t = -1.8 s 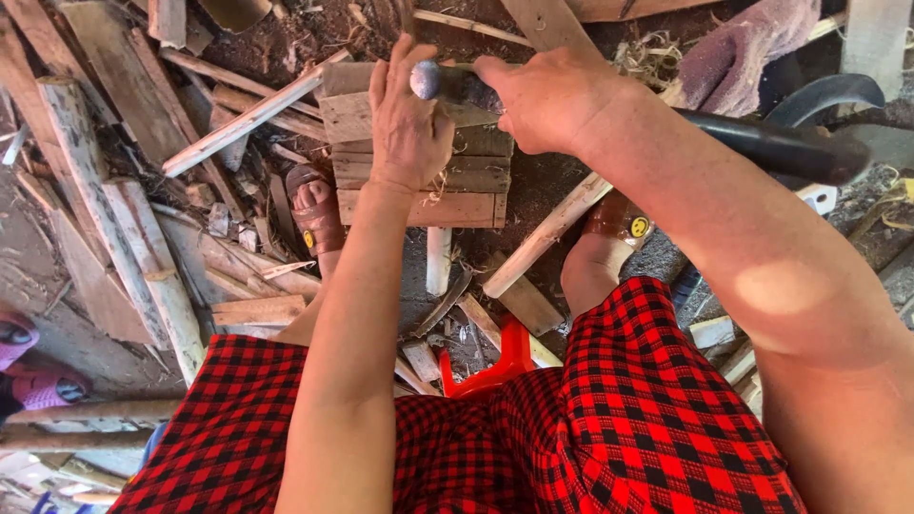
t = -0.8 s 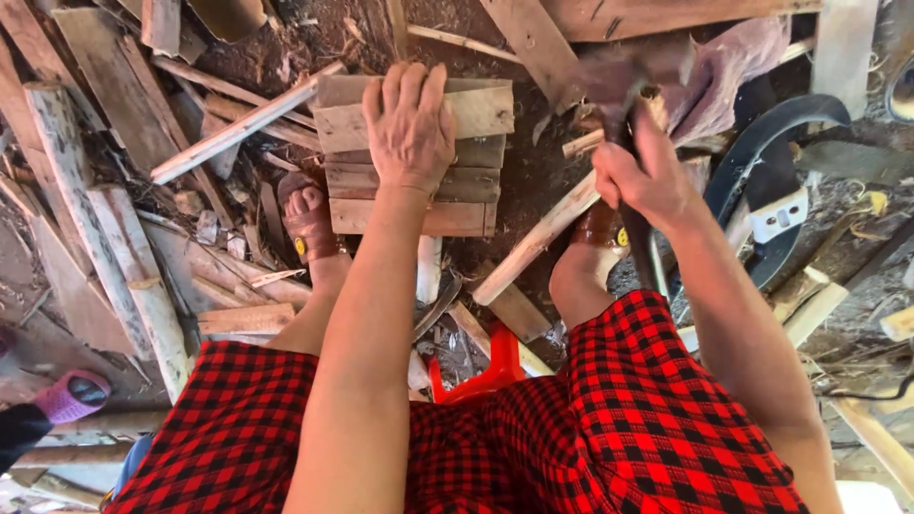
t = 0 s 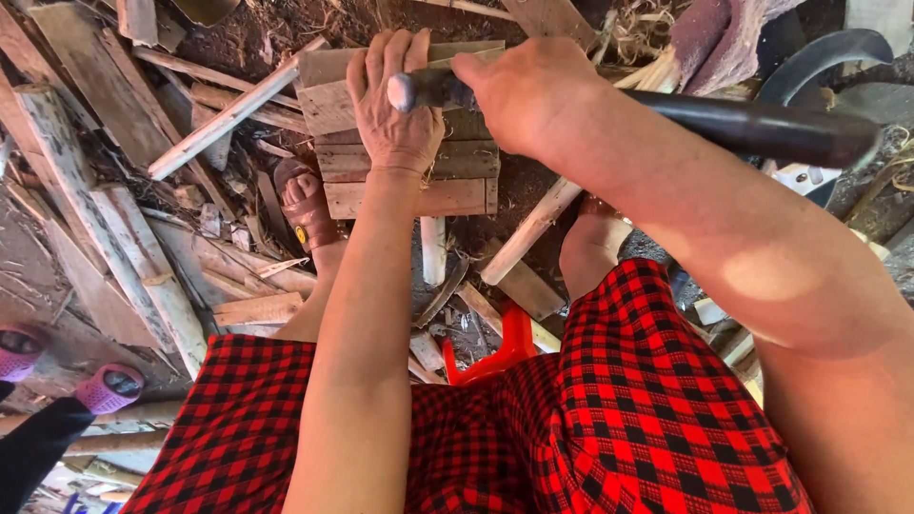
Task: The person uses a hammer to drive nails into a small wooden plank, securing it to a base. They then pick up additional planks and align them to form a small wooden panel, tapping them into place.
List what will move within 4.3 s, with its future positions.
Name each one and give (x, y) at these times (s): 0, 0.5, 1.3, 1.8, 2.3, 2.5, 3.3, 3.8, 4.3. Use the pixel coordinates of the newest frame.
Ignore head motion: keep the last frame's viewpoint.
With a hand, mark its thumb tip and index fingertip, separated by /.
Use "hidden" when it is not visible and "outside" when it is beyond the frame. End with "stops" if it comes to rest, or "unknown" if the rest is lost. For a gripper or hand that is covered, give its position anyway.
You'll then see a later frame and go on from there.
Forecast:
claw hammer with black handle: (586, 107) (586, 105) (590, 115) (580, 134) (572, 142) (570, 141) (578, 155) (585, 158) (600, 247)
left hand: (432, 78)/(423, 32) (434, 78)/(423, 31) (430, 64)/(425, 33) (427, 67)/(427, 56) (460, 52)/(444, 79) (460, 51)/(444, 75) (461, 55)/(447, 82) (462, 63)/(453, 79) (453, 55)/(445, 71)
right hand: (516, 103)/(482, 83) (516, 116)/(486, 58) (545, 128)/(539, 62) (546, 144)/(543, 85) (546, 157)/(551, 99) (541, 154)/(545, 116) (551, 171)/(551, 124) (559, 172)/(570, 114) (577, 226)/(587, 199)

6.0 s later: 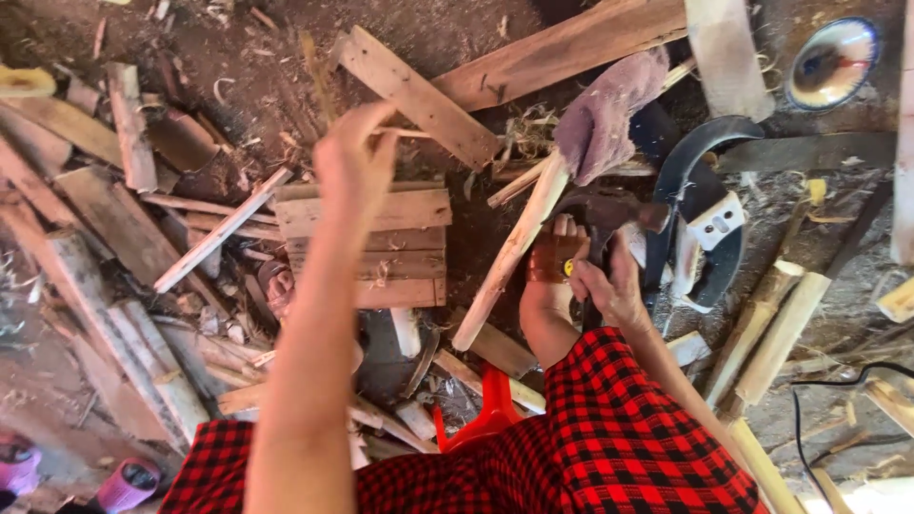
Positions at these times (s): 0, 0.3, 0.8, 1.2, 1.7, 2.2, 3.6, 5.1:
claw hammer with black handle: (603, 257) (584, 259) (584, 258) (577, 260) (576, 262) (576, 263) (599, 241) (599, 241)
slatted wooden panel with side rails: (368, 248) (368, 248) (368, 248) (368, 248) (368, 248) (368, 248) (368, 248) (310, 267)
short flat wooden plank: (364, 213) (350, 206) (271, 179) (312, 136) (325, 97) (405, 149) (335, 135) (346, 69)
short brown plank with nail holes: (417, 97) (417, 97) (417, 97) (417, 97) (426, 110) (333, 137) (307, 145) hidden
left hand: (395, 138)/(396, 112) (352, 230)/(350, 186) (222, 188)/(305, 169) (310, 176)/(283, 149) (410, 127)/(443, 85) (411, 152)/(411, 167) (361, 170)/(352, 178) (250, 340)/(235, 328)
right hand: (581, 263)/(586, 236) (569, 268)/(572, 241) (535, 265)/(540, 239) (539, 261)/(546, 244) (552, 267)/(562, 262) (563, 270)/(567, 237) (629, 220)/(654, 176) (517, 253)/(511, 247)

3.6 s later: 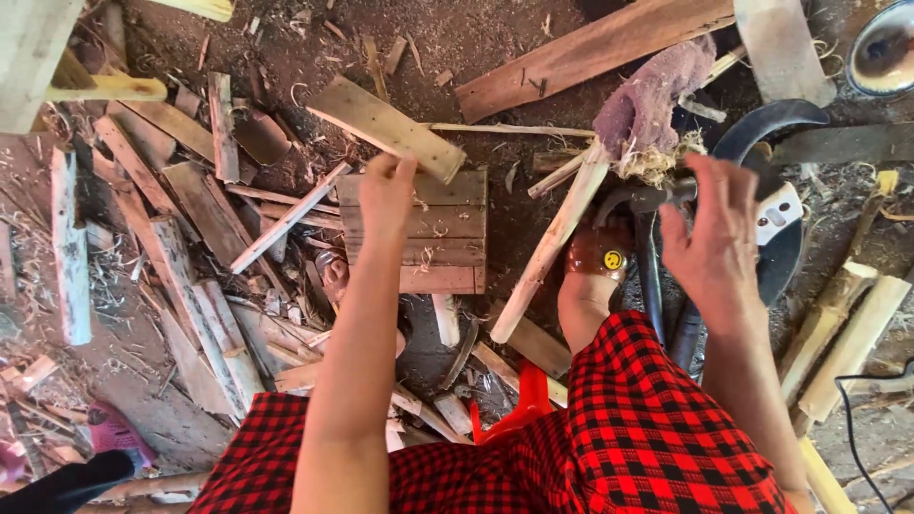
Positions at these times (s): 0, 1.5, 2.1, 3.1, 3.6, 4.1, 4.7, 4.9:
slatted wooden panel with side rails: (417, 231) (351, 257) (404, 205) (425, 213) (409, 212) (390, 208) (364, 215) (367, 244)
short flat wooden plank: (388, 127) (395, 74) stops
thin white wooden strip: (290, 218) (290, 218) (290, 218) (195, 273) (70, 233) stops
left hand: (409, 156)/(402, 165) (307, 298)/(295, 288) (343, 220)/(340, 209) (240, 247)/(243, 243) (358, 246)/(353, 229) (342, 239)/(331, 217) (323, 228)/(339, 221) (326, 271)/(335, 266)
right hand: (669, 204)/(693, 156) (556, 242)/(550, 237) (466, 217)/(476, 181) (473, 224)/(472, 205) (471, 216)/(481, 189) (463, 211)/(452, 191) outside outside

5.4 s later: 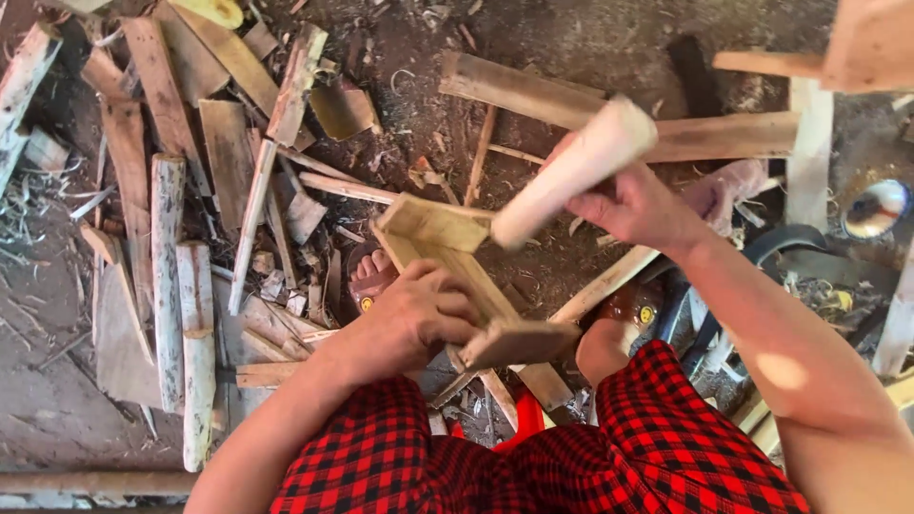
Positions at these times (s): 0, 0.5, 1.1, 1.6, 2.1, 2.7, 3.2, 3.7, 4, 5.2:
slatted wooden panel with side rails: (464, 283) (363, 203) (354, 219) (351, 218) (348, 215) (355, 214) (392, 210) (431, 193) (442, 190) (461, 236)
short round peeled log: (574, 171) (564, 228) (552, 231) (552, 231) (552, 231) (539, 233) (585, 227) (596, 245) (604, 207) (470, 218)
short pale wooden peg: (468, 332) (468, 332) (463, 333) (581, 214) (567, 217) (547, 213) (560, 227) (541, 230) stops
left hand: (477, 339)/(471, 347) (306, 263)/(296, 244) (320, 273)/(305, 254) (318, 260)/(301, 237) (316, 258)/(299, 235) (324, 257)/(310, 229) (362, 250)/(357, 235) (419, 272)/(431, 273) (399, 208)/(372, 150) (408, 245)/(374, 206)
right hand: (564, 196)/(549, 166) (551, 252)/(545, 215) (488, 314)/(466, 308) (596, 262)/(605, 229) (583, 243)/(586, 204) (524, 253)/(552, 173) (578, 240)/(549, 206) (583, 251)/(585, 210) (588, 230)/(593, 197) (492, 252)/(456, 198)

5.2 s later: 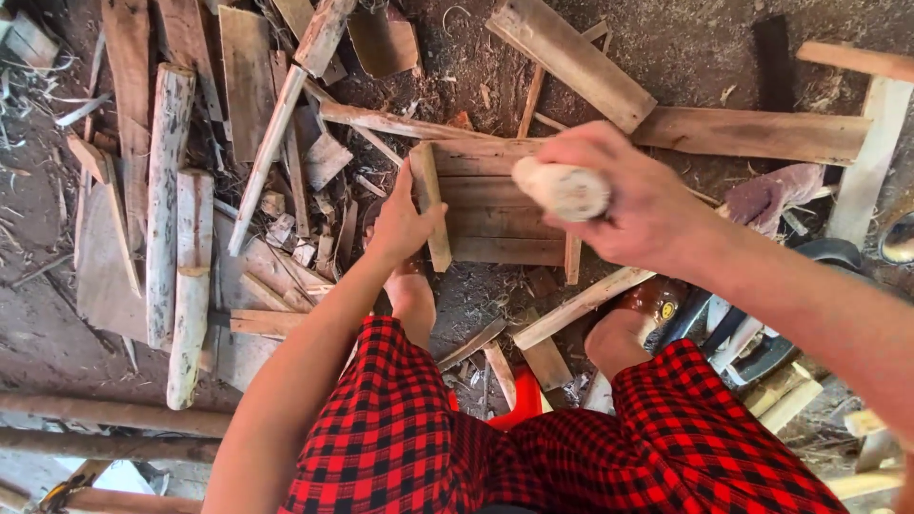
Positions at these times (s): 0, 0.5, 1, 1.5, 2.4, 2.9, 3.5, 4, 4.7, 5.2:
slatted wooden panel with side rails: (497, 204) (477, 230) (430, 219) (506, 283) (506, 192) (509, 197) (509, 197) (509, 197) (509, 188) (510, 163)
short round peeled log: (560, 187) (662, 87) (644, 62) (512, 80) (528, 112) (485, 119) (476, 126) (484, 120) (593, 78) (583, 61)
long split wooden stick: (421, 128) (421, 128) (484, 60) (430, 53) stops
thin brown stick: (531, 100) (531, 100) (531, 100) (482, 57) (472, 62) stops
left hand: (440, 205)/(407, 157) (418, 243)/(384, 172) (353, 235)/(339, 167) (440, 270)/(452, 188) (455, 170)/(440, 112) (474, 154)/(471, 87) (473, 141)/(480, 103) (461, 142)/(482, 93) (479, 145)/(440, 89) (484, 177)/(446, 109)
right hand: (554, 227)/(532, 162) (640, 112)/(636, 81) (593, 84)/(609, 56) (488, 110)/(485, 60) (513, 151)/(513, 108) (478, 142)/(472, 98) (656, 176)/(651, 147) (679, 205)/(674, 177) (602, 126)/(561, 95) (565, 79)/(588, 62)

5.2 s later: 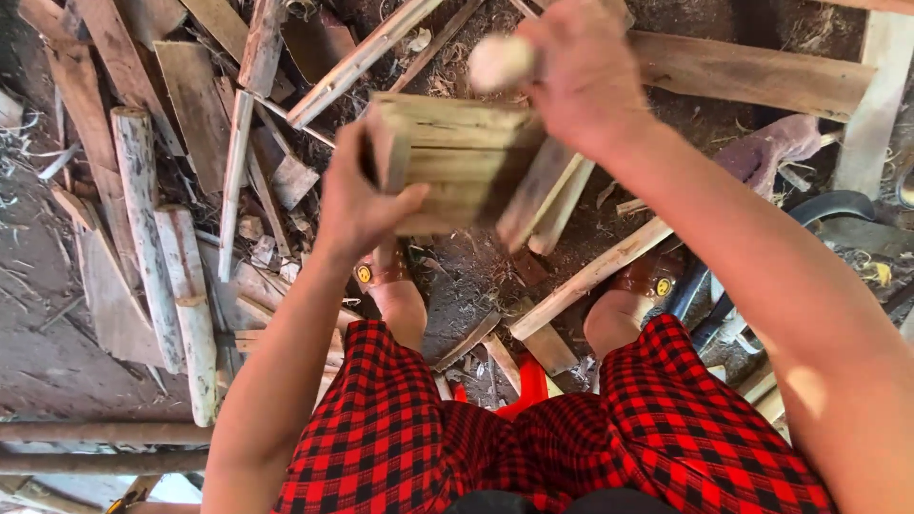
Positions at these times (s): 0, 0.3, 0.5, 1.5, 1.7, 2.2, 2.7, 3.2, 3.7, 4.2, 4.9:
slatted wooden panel with side rails: (464, 168) (463, 160) (476, 170) (466, 135) (454, 133) (435, 134) (407, 123) (451, 154) (444, 145) (440, 139) (454, 144)
short round peeled log: (503, 63) (720, 115) (537, 276) hidden hidden hidden hidden hidden hidden hidden hidden
left hand: (433, 191)/(385, 125) (433, 232)/(409, 213) (435, 237)/(422, 220) (406, 208)/(311, 164) (404, 195)/(301, 154) (387, 200)/(314, 176) (349, 200)/(308, 197) (413, 243)/(348, 192) (486, 281)/(524, 219) (492, 271)/(521, 207) (450, 209)/(396, 144)
right hand: (505, 74)/(528, 51) (678, 106)/(677, 93) (528, 297)/(527, 262) (497, 245)/(486, 214) (502, 227)/(489, 211) (491, 215)/(486, 214) (489, 215)/(476, 197) (504, 223)/(485, 217) (506, 228)/(492, 212) (573, 202)/(582, 198) (498, 238)/(486, 210)

